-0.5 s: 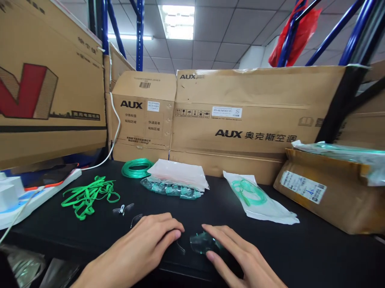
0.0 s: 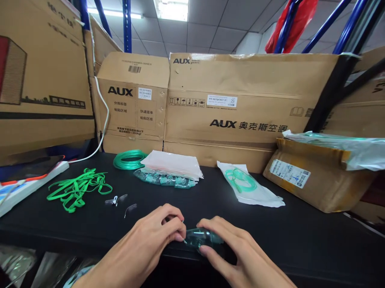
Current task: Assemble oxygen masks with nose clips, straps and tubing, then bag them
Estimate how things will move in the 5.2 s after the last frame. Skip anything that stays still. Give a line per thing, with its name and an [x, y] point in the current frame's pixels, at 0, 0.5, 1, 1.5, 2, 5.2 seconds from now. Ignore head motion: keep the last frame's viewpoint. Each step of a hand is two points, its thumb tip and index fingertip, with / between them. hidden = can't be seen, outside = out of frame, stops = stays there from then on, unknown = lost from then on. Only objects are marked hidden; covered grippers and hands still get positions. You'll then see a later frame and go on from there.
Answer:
clear green oxygen mask: [203, 239] [205, 245] [203, 241] [201, 249] [202, 259] [219, 220]
silver metal nose clip: [185, 241] [186, 239] [189, 219] [194, 242] [196, 247] [206, 211]
left hand: [170, 228]/[183, 240] [186, 243]/[192, 235] [186, 225]/[178, 230] [189, 243]/[192, 253] [191, 248]/[199, 241] [129, 99]/[135, 100]
right hand: [206, 251]/[198, 223] [200, 254]/[191, 238] [198, 252]/[192, 229] [201, 242]/[195, 237] [199, 253]/[199, 255] [213, 220]/[208, 209]

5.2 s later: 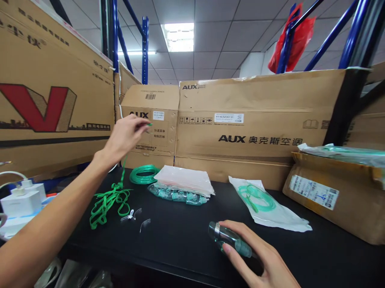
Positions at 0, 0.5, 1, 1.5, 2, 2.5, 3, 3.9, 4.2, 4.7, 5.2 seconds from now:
clear green oxygen mask: [230, 239] [262, 243] [268, 244] [268, 244] [261, 244] [237, 246] [234, 248] [226, 240] [227, 241] [227, 242] [222, 245]
silver metal nose clip: [217, 230] [246, 235] [247, 235] [248, 235] [247, 235] hidden hidden hidden hidden hidden hidden
green elastic strap: [124, 170] [215, 218] [216, 223] [222, 228] [224, 228] [218, 224] [218, 225] [212, 211] [211, 212] [212, 214] [210, 251]
left hand: [147, 125]/[151, 125] [219, 238]/[226, 246] [201, 244]/[208, 258] [221, 258]/[228, 269] [222, 256]/[227, 263] [218, 243]/[223, 244] [222, 250]/[227, 252] [227, 260]/[231, 253] [222, 257]/[228, 249] [219, 261]/[226, 255] [213, 261]/[220, 254]
right hand: [225, 240]/[219, 228] [254, 240]/[243, 220] [230, 265]/[226, 267] [233, 262]/[229, 272] [251, 243]/[246, 222] [236, 234]/[234, 231] [232, 239]/[233, 234] [229, 250]/[226, 228] [235, 259]/[225, 249] [237, 260]/[222, 252] [238, 260]/[226, 259]

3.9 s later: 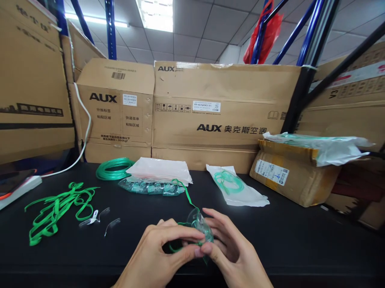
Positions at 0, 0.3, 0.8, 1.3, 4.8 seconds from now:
clear green oxygen mask: [200, 229] [201, 229] [201, 230] [196, 234] [221, 222]
green elastic strap: [188, 200] [187, 201] [188, 203] [185, 240] [216, 194]
left hand: [201, 246]/[206, 237] [197, 243]/[203, 234] [194, 248]/[201, 241] [188, 248]/[195, 241] [193, 169]/[196, 172]
right hand: [203, 237]/[201, 215] [209, 243]/[199, 236] [211, 244]/[196, 241] [212, 244]/[200, 246] [217, 228]/[208, 207]

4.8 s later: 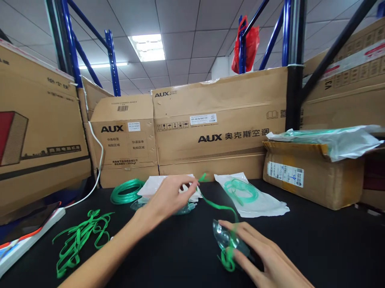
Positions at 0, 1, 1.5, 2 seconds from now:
clear green oxygen mask: [230, 239] [218, 230] stops
silver metal nose clip: [219, 229] [213, 228] stops
green elastic strap: [223, 208] [207, 275] [200, 272] [211, 284]
left hand: [195, 185]/[199, 187] [190, 274]/[193, 278] [189, 262]/[193, 276] [200, 270]/[204, 272]
right hand: [228, 246]/[217, 223] [221, 257]/[208, 255] unknown

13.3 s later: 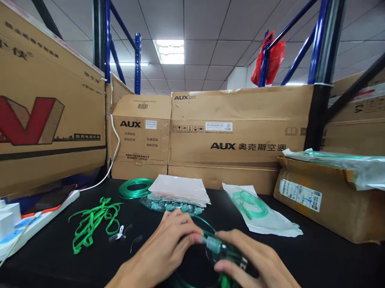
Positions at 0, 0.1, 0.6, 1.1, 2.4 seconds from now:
clear green oxygen mask: [227, 253] [229, 237] [225, 226] [219, 227] [216, 225]
silver metal nose clip: [244, 262] [243, 241] hidden hidden hidden
green elastic strap: [225, 280] [231, 265] [228, 246] [224, 253] [215, 249]
left hand: [198, 236]/[203, 244] [201, 223]/[207, 231] [201, 211]/[211, 212] [197, 209]/[207, 212] [200, 213]/[206, 215]
right hand: [216, 252]/[213, 229] [216, 239]/[212, 226] [213, 216]/[215, 230] [210, 216]/[206, 223] [208, 221]/[204, 210]

